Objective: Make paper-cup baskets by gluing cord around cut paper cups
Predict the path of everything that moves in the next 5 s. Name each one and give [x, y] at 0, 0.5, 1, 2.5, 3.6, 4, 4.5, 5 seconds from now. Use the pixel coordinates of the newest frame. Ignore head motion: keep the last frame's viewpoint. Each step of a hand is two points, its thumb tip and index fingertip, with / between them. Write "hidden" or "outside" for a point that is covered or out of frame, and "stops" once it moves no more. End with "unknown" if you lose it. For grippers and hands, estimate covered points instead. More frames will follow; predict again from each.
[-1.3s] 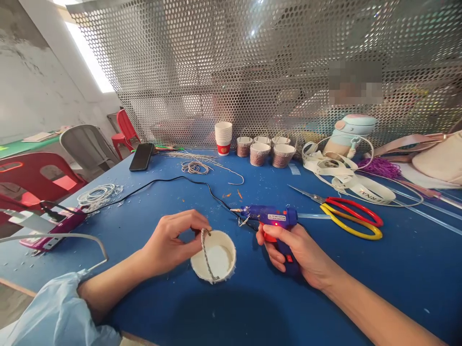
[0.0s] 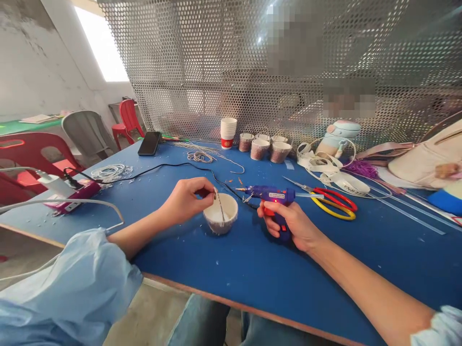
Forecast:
cord-wrapped paper-cup basket: [220, 214] [217, 208] [218, 207] [224, 200] [221, 200] [217, 195] stops
blue hot glue gun: [274, 196] [297, 194] [282, 204] [304, 192] [288, 205] [279, 210] [268, 217] [278, 210]
left hand: [211, 197]/[213, 199] [206, 190]/[209, 193] [206, 191]/[210, 194] [227, 218]/[221, 190] [227, 212]/[218, 184] [222, 207]/[213, 181] [225, 209]/[216, 182] [223, 213]/[220, 184]
right hand: [261, 202]/[262, 213] [277, 202]/[273, 212] [264, 208]/[263, 225] [282, 195]/[275, 209] [272, 208]/[269, 224] [267, 215]/[266, 230] [260, 222]/[263, 230] [268, 214]/[266, 219]

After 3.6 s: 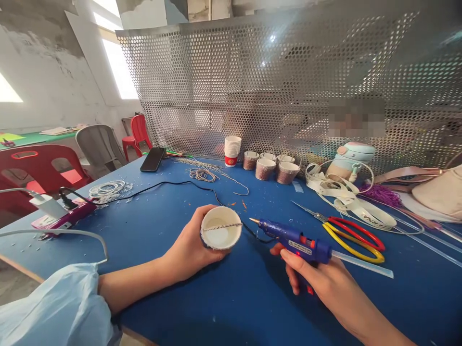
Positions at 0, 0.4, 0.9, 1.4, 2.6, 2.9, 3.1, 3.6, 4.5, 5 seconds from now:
cord-wrapped paper-cup basket: [221, 231] [217, 224] [219, 224] [218, 227] [239, 251] [244, 259] stops
blue hot glue gun: [300, 244] [289, 250] [276, 258] [288, 248] [284, 213] stops
left hand: [227, 247]/[219, 211] [222, 239]/[213, 207] [226, 242]/[217, 209] [223, 248]/[221, 211] [228, 273]/[238, 232] [232, 279]/[240, 243] [232, 279]/[240, 245] [231, 277]/[241, 244] [227, 276]/[242, 245] [227, 275]/[243, 244]
right hand: [281, 247]/[277, 263] [275, 256]/[274, 273] [266, 263]/[270, 273] [276, 253]/[274, 257] [326, 244]/[327, 249] [260, 243]/[255, 237] [246, 238]/[241, 232] [247, 230]/[241, 236] [250, 231]/[238, 234] [249, 231]/[238, 240]

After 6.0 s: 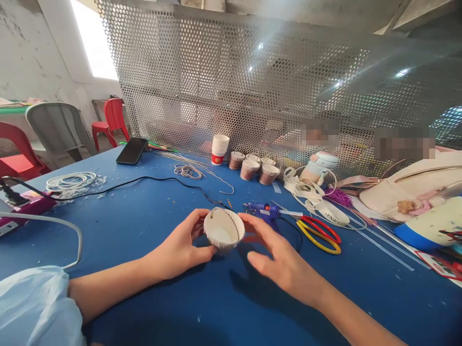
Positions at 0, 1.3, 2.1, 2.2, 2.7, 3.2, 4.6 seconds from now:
cord-wrapped paper-cup basket: [224, 231] [221, 239] [220, 243] [220, 244] [219, 244] [219, 245] [221, 239]
left hand: [218, 250]/[219, 220] [204, 229]/[209, 230] [205, 231]/[207, 235] [205, 231]/[207, 235] [200, 233]/[206, 234] [198, 234]/[204, 236] [205, 229]/[209, 217]
right hand: [245, 250]/[234, 218] [223, 258]/[225, 229] stops

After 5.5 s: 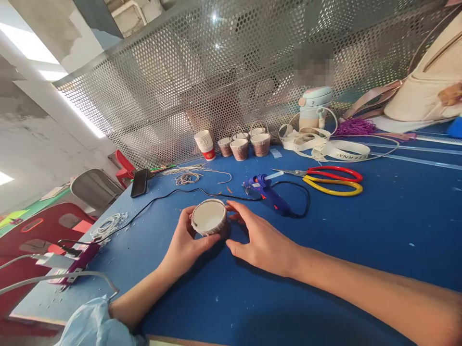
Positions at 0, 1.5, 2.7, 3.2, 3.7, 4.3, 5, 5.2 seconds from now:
cord-wrapped paper-cup basket: [210, 219] [223, 219] [226, 149] [222, 152] [227, 155] stops
left hand: [218, 234]/[202, 209] [225, 243]/[219, 208] [224, 152]/[220, 147] [228, 160]/[221, 149] [230, 162]/[220, 154] stops
right hand: [227, 243]/[224, 202] [219, 236]/[225, 200] [224, 153]/[226, 142] [238, 142]/[236, 139] [241, 155]/[242, 152] [263, 130]/[262, 132] [265, 148]/[265, 144] [265, 149]/[265, 145]

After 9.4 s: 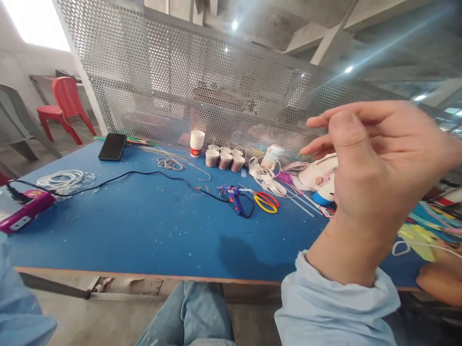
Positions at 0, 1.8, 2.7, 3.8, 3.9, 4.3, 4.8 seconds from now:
right hand: [339, 112]/[317, 114] [260, 199]/[262, 197] [262, 200]/[263, 199] [264, 198]/[264, 199] [265, 195]/[264, 197] [279, 189]/[273, 190] [212, 200]/[208, 195]

